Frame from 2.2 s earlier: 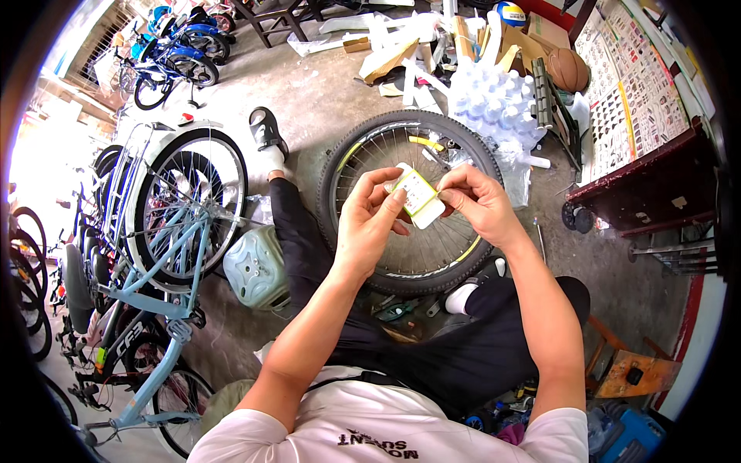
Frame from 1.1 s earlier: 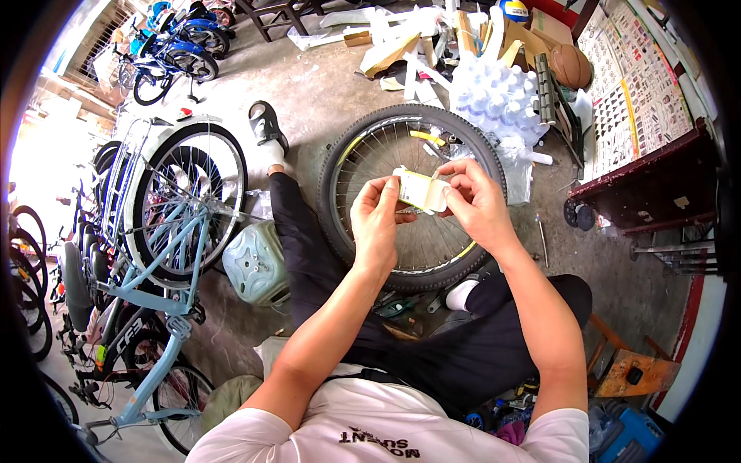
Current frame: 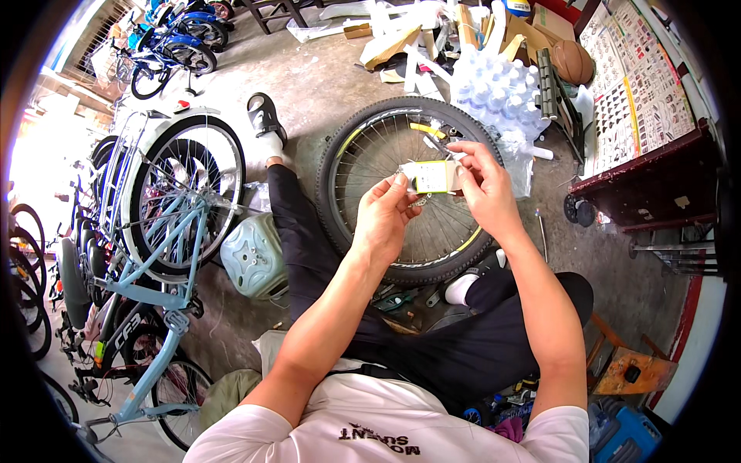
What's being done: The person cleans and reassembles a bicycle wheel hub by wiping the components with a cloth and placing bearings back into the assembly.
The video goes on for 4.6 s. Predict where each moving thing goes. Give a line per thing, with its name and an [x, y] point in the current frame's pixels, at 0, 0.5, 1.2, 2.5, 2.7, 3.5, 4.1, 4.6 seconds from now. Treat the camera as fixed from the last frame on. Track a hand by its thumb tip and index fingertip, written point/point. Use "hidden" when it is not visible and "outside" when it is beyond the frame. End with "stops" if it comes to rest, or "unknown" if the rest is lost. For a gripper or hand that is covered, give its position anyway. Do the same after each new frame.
small yellow and white cardboard box: [430, 177] [452, 154] [438, 159] [427, 211] [432, 203] hidden hidden hidden
small clear plastic bag: [404, 177] [396, 187] [405, 210] [402, 244] [386, 252] [397, 244] [419, 180] [433, 182]
small round metal bearing: hidden [394, 192] hidden hidden hidden hidden [416, 186] hidden
left hand: [401, 176]/[409, 176] [380, 180]/[388, 184] [404, 174]/[415, 175] [415, 214]/[415, 214] [395, 225]/[400, 229] [396, 211]/[408, 221] [384, 159]/[416, 155] [429, 183]/[428, 179]
right hand: [463, 172]/[453, 149] [478, 161]/[470, 140] [451, 182]/[448, 153] [429, 199]/[438, 204] [432, 193]/[439, 192] [433, 123]/[433, 129] [432, 188]/[437, 188] [444, 177]/[439, 176]

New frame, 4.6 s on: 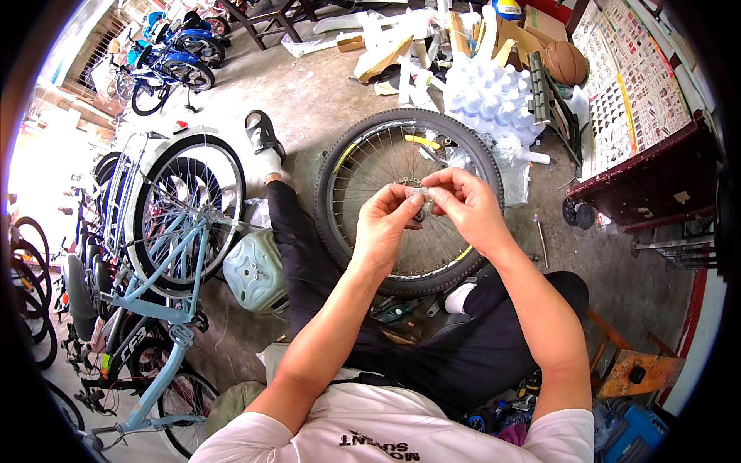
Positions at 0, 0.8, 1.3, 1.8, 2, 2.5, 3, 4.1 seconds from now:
small clear plastic bag: [421, 197] [424, 210] [423, 212] [417, 198] [421, 203] [417, 200] [417, 192] [408, 193]
left hand: [417, 198]/[416, 194] [419, 206]/[417, 204] [417, 211]/[415, 210] [413, 198]/[416, 199] [415, 202]/[416, 201] [407, 195]/[409, 196] [415, 201]/[419, 205] [405, 194]/[410, 197]
right hand: [432, 192]/[427, 190] [432, 209]/[438, 207] [434, 213]/[438, 211] [433, 187]/[438, 197] [423, 208]/[434, 211] [423, 200]/[435, 215] [424, 203]/[434, 210] [420, 191]/[430, 203]

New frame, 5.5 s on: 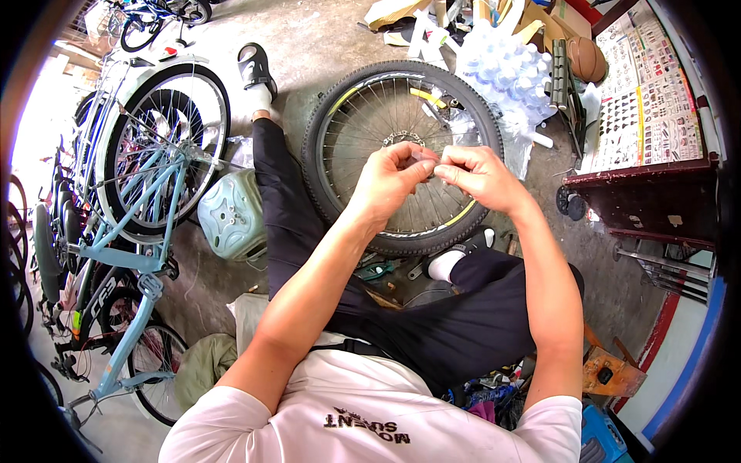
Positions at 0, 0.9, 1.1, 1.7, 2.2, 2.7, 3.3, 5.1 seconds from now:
small clear plastic bag: [432, 163] [434, 166] [414, 162] [429, 166] [424, 168] [419, 158] [433, 174] [417, 149]
left hand: [432, 163]/[434, 157] [429, 169]/[431, 160] [421, 157]/[424, 153] [428, 171]/[425, 164] [422, 157]/[426, 152] [424, 157]/[425, 149] [429, 176]/[430, 166] [415, 151]/[418, 145]
right hand: [438, 174]/[450, 181] [441, 175]/[447, 178] [435, 168]/[439, 160] [438, 176]/[448, 184] [441, 164]/[438, 159] [438, 165]/[445, 166] [443, 178]/[454, 174] [429, 168]/[440, 161]

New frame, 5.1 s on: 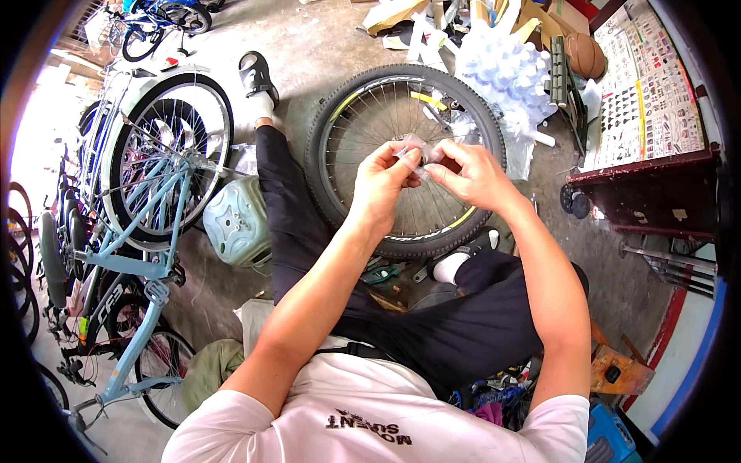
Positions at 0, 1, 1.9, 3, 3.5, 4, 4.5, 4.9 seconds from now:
small clear plastic bag: [417, 152] [428, 143] [444, 118] hidden hidden hidden hidden hidden
small round metal bearing: [420, 160] [416, 161] [399, 219] [420, 188] [422, 197] [446, 184] stops
left hand: [415, 154]/[418, 148] [405, 155]/[415, 147] [395, 214]/[402, 213] [412, 190]/[422, 180] [424, 197]/[429, 182] [443, 183]/[443, 160] stops
right hand: [429, 171]/[440, 163] [440, 149]/[450, 153] [443, 123]/[443, 131] [513, 169]/[511, 162] [502, 178]/[503, 166] [454, 197]/[445, 171] [451, 191]/[449, 166] [451, 191]/[449, 167]

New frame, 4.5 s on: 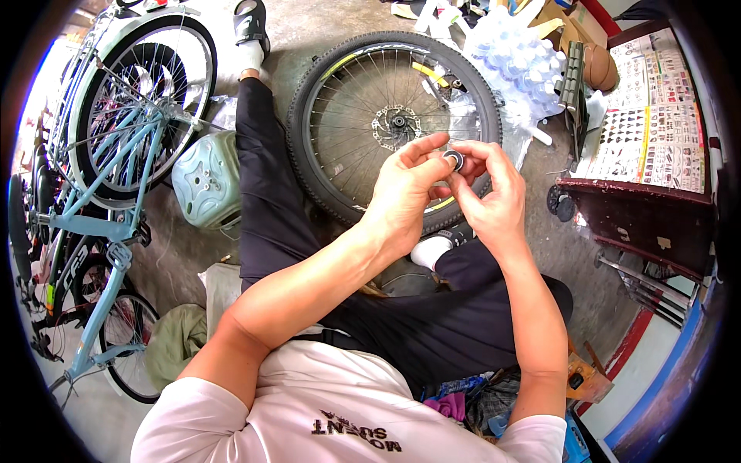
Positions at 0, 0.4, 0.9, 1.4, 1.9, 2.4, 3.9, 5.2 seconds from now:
small round metal bearing: [453, 161] [452, 161] [456, 161] [456, 162] [453, 157] [453, 162] [449, 155] [441, 131]
left hand: [452, 158]/[447, 140] [450, 159]/[446, 142] [455, 163]/[452, 139] [450, 160]/[448, 140] [450, 154]/[451, 135] [450, 160]/[448, 137] [445, 150]/[439, 128] [440, 130]/[433, 109]
right hand: [454, 175]/[458, 148] [454, 175]/[458, 149] [456, 175]/[462, 147] [455, 174]/[464, 150] [458, 180]/[456, 138] [459, 179]/[463, 146] [458, 207]/[452, 124] [461, 185]/[458, 113]

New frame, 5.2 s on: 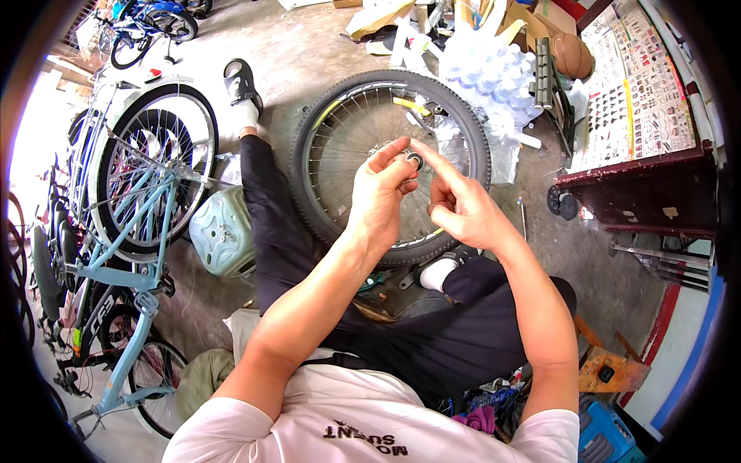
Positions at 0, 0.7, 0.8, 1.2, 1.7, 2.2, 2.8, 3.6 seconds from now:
right hand: [438, 208]/[423, 143] [445, 190]/[436, 136] [439, 198]/[426, 139] [441, 214]/[424, 151] [440, 197]/[423, 135] [448, 220]/[431, 153] stops

